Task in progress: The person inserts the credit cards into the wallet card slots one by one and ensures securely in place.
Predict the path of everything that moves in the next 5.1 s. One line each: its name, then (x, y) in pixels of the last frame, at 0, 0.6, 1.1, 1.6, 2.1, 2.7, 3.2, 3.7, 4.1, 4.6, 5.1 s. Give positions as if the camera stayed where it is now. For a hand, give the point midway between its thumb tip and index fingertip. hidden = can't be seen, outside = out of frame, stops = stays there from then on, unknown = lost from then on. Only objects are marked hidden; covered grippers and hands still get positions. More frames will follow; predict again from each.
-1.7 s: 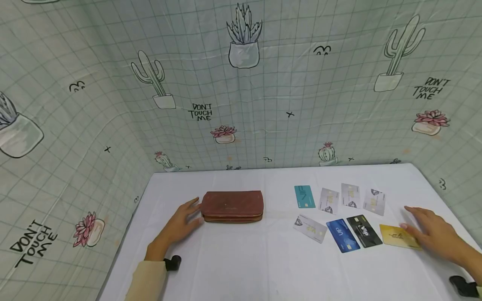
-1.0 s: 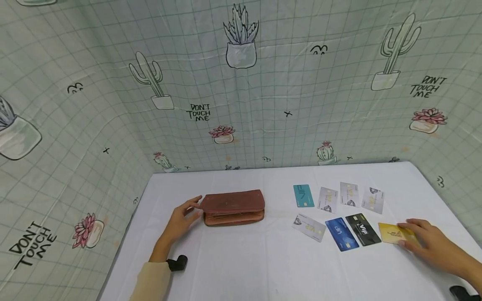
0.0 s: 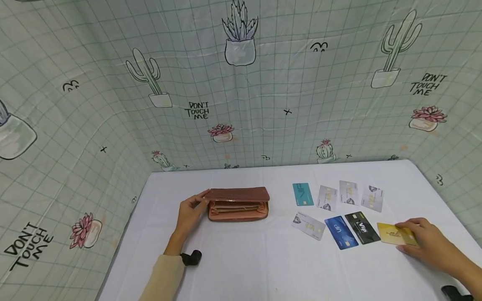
brown zip wallet: (238, 205) (240, 206) (241, 196) (243, 195) (242, 192) (241, 191) (238, 195) (236, 196) (235, 197) stops
gold card: (397, 234) (397, 234) (397, 234) (397, 233) (397, 233) (398, 237) (398, 235) (381, 221) (350, 213) (314, 203) (293, 198)
left hand: (211, 201) (214, 202) (217, 201) (220, 199) (218, 198) (220, 197) (214, 197) stops
right hand: (395, 235) (395, 233) (396, 233) (396, 233) (395, 234) (402, 232) (403, 229) (387, 217) (357, 210) (322, 202) (301, 196)

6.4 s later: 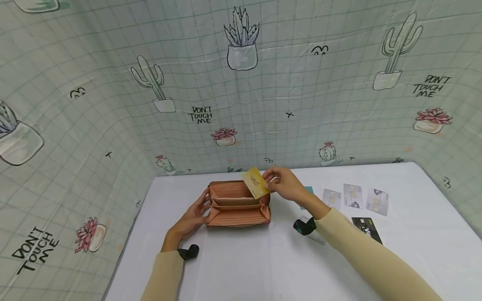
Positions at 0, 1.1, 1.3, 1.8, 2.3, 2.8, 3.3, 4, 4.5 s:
gold card: (256, 182) (230, 178) (229, 178) (226, 181) (225, 185) (224, 186) (223, 188) (227, 188) (227, 188)
right hand: (265, 181) (238, 176) (236, 176) (232, 178) (229, 183) (229, 185) (232, 191) (242, 183) (283, 186)

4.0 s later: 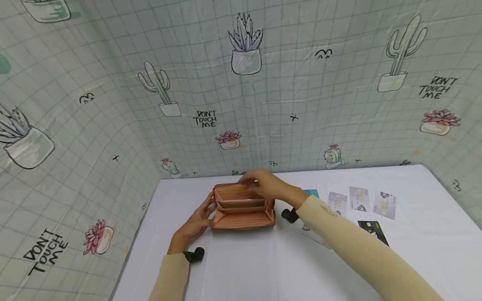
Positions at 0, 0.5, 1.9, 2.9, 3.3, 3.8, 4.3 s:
right hand: (247, 185) (288, 188) (371, 224) (374, 232) stops

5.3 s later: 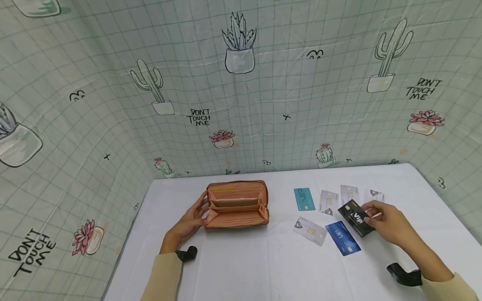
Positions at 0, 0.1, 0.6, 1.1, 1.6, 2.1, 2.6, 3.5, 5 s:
black VIP card: (356, 218) (353, 215) (326, 205) (299, 193) (272, 178) (256, 176) (253, 178) (249, 184) (248, 188)
right hand: (363, 214) (358, 210) (332, 202) (306, 191) (279, 176) (264, 174) (261, 174) (253, 180) (257, 186)

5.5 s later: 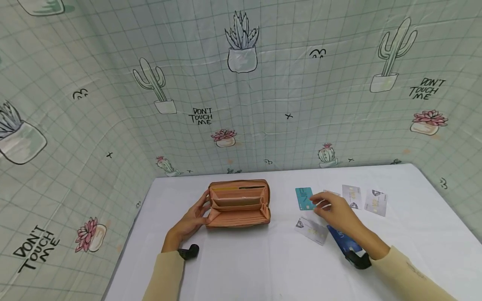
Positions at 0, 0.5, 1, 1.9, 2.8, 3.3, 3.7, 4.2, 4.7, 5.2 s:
blue VIP card: (344, 239) (344, 239) (344, 239) (344, 236) (344, 236) (343, 236) (342, 237) (342, 240) (342, 233) (329, 223)
right hand: (312, 203) (344, 226) (348, 234) (345, 236) (345, 237) (345, 237) (344, 238) (348, 233) (347, 227) (334, 217)

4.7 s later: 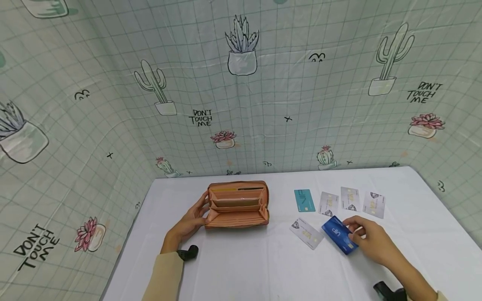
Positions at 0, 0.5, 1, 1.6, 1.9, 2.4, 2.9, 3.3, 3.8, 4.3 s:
blue VIP card: (340, 235) (327, 225) (313, 224) (303, 224) (301, 223) (289, 219) (272, 206) (252, 190) (239, 185) (234, 184)
right hand: (345, 229) (332, 219) (319, 217) (309, 217) (305, 216) (294, 213) (278, 201) (258, 186) (245, 180) (240, 180)

